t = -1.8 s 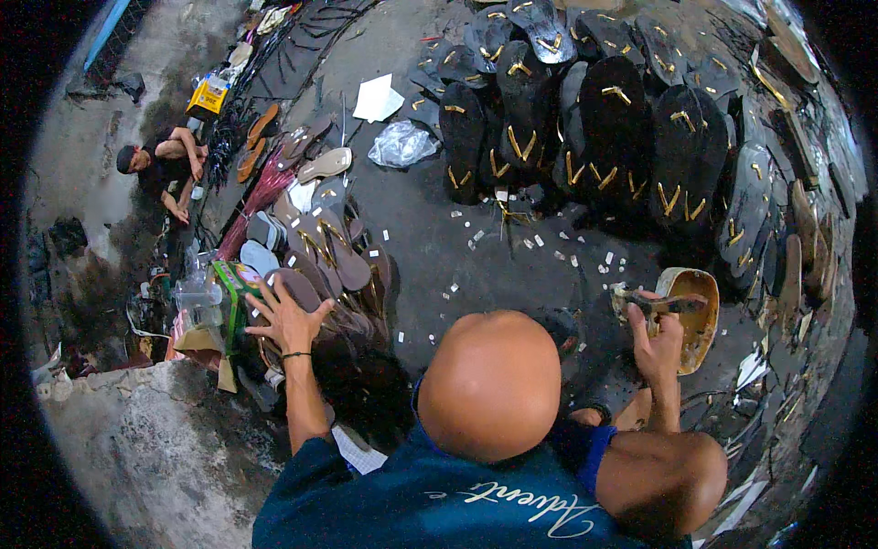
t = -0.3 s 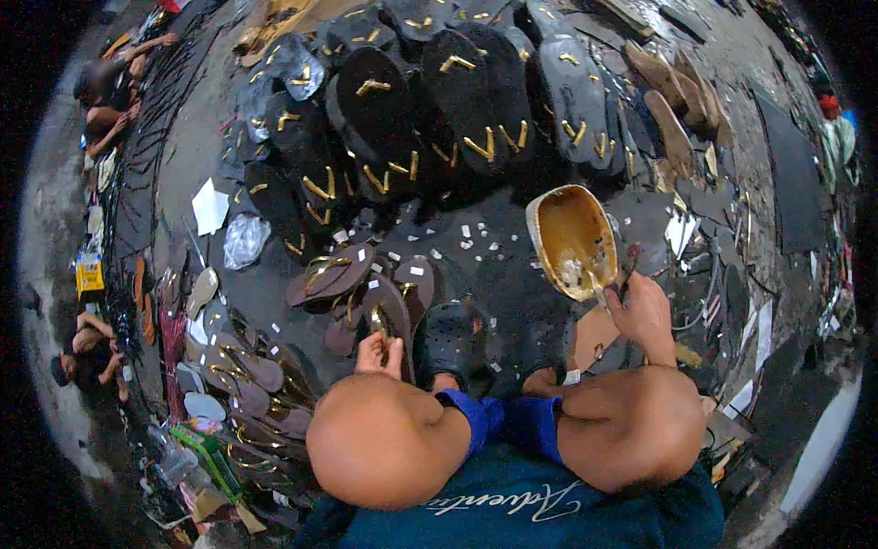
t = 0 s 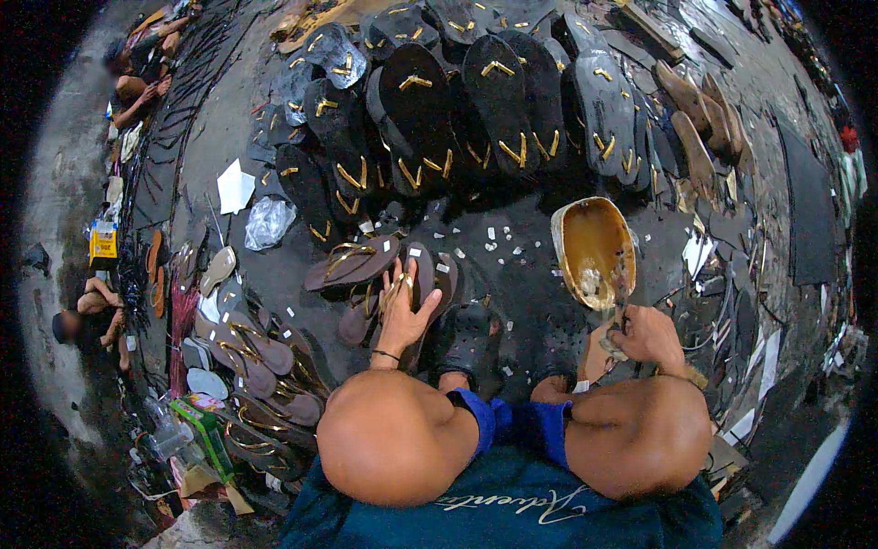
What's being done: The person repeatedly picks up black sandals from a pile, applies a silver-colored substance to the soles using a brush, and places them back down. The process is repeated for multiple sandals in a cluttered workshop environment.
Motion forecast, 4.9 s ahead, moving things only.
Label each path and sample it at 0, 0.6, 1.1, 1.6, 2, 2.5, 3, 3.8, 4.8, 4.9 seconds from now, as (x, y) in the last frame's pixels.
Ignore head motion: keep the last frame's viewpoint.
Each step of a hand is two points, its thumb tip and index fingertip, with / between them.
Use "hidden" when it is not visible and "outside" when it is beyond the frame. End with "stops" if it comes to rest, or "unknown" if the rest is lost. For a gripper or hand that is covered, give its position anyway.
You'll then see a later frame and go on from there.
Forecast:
glue brush: (619, 305) (487, 261) (477, 239) (490, 265) (624, 231) (573, 216) (549, 222) (509, 303) (611, 228) (662, 240)
black-soled sandal with gold straps: (414, 295) (467, 249) (454, 257) (423, 226) (419, 304) (457, 192) (431, 167) (479, 173) (271, 234) (271, 234)
left hand: (437, 293)/(411, 263) (424, 186)/(479, 181) (400, 203)/(451, 189) (379, 189)/(432, 166) (359, 304)/(396, 299) (421, 196)/(469, 196) (392, 177)/(435, 167) (438, 178)/(464, 175) (352, 281)/(348, 278) (343, 291)/(336, 289)
right hand: (611, 331)/(628, 319) (496, 246)/(469, 230) (475, 257)/(463, 233) (482, 282)/(476, 259) (610, 239)/(616, 228) (535, 246)/(542, 214) (514, 231)/(507, 193) (494, 296)/(466, 267) (605, 236)/(611, 228) (634, 236)/(642, 225)

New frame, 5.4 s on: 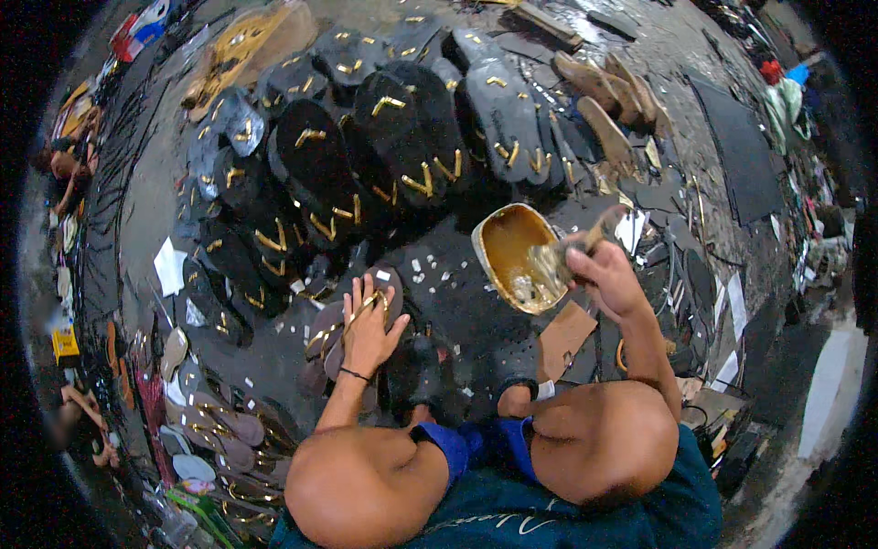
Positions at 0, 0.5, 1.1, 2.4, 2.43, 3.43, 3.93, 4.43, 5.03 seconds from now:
glue brush: (576, 247) (405, 311) (445, 143) (557, 222) (547, 214) (398, 399) (412, 376) (483, 284) (535, 228)
black-soled sandal with gold straps: (372, 316) (388, 283) (406, 289) (352, 286) (356, 277) (363, 216) (287, 247) (151, 288) (173, 249)
left hand: (404, 318)/(387, 288) (344, 234)/(375, 216) (340, 251)/(395, 228) (326, 290)/(358, 283) (329, 277)/(362, 269) (317, 228)/(353, 212) (281, 227)/(309, 205) (173, 278)/(174, 265) (316, 347)/(311, 338)
right hand: (569, 254)/(558, 249) (404, 316)/(379, 308) (426, 172)/(426, 146) (551, 229)/(536, 214) (531, 229)/(518, 214) (392, 373)/(362, 365) (407, 371)/(370, 356) (473, 299)/(471, 285) (539, 236)/(544, 225)

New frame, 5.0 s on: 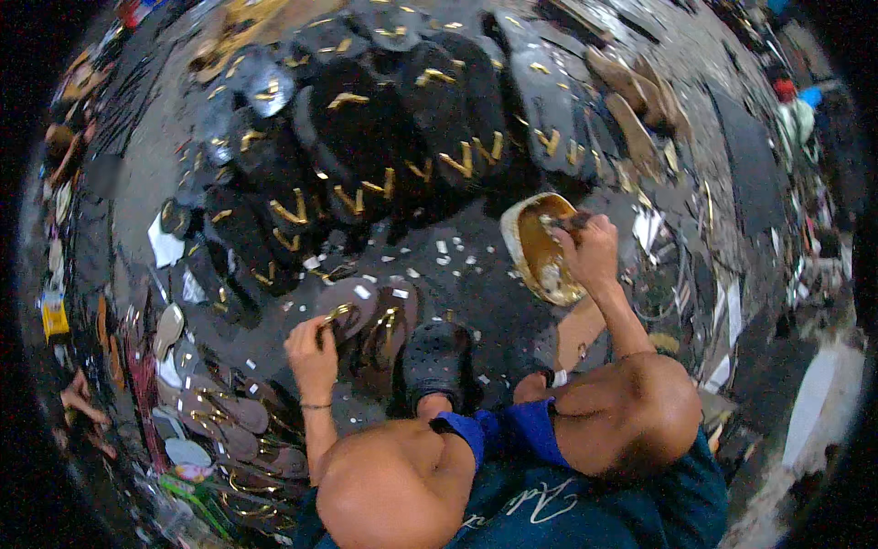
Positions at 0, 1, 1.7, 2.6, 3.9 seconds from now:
glue brush: (571, 222) (587, 222) (490, 152) (469, 285) (488, 359)
black-soled sandal with gold straps: (342, 313) (452, 291) (454, 274) (383, 257) (387, 215)
left hand: (333, 327)/(329, 318) (484, 334)/(488, 286) (389, 235)/(418, 213) (323, 225)/(351, 204) (340, 218)/(383, 203)
right hand: (574, 231)/(579, 220) (594, 225)/(576, 218) (482, 194)/(473, 170) (455, 304)/(450, 286) (478, 325)/(452, 307)

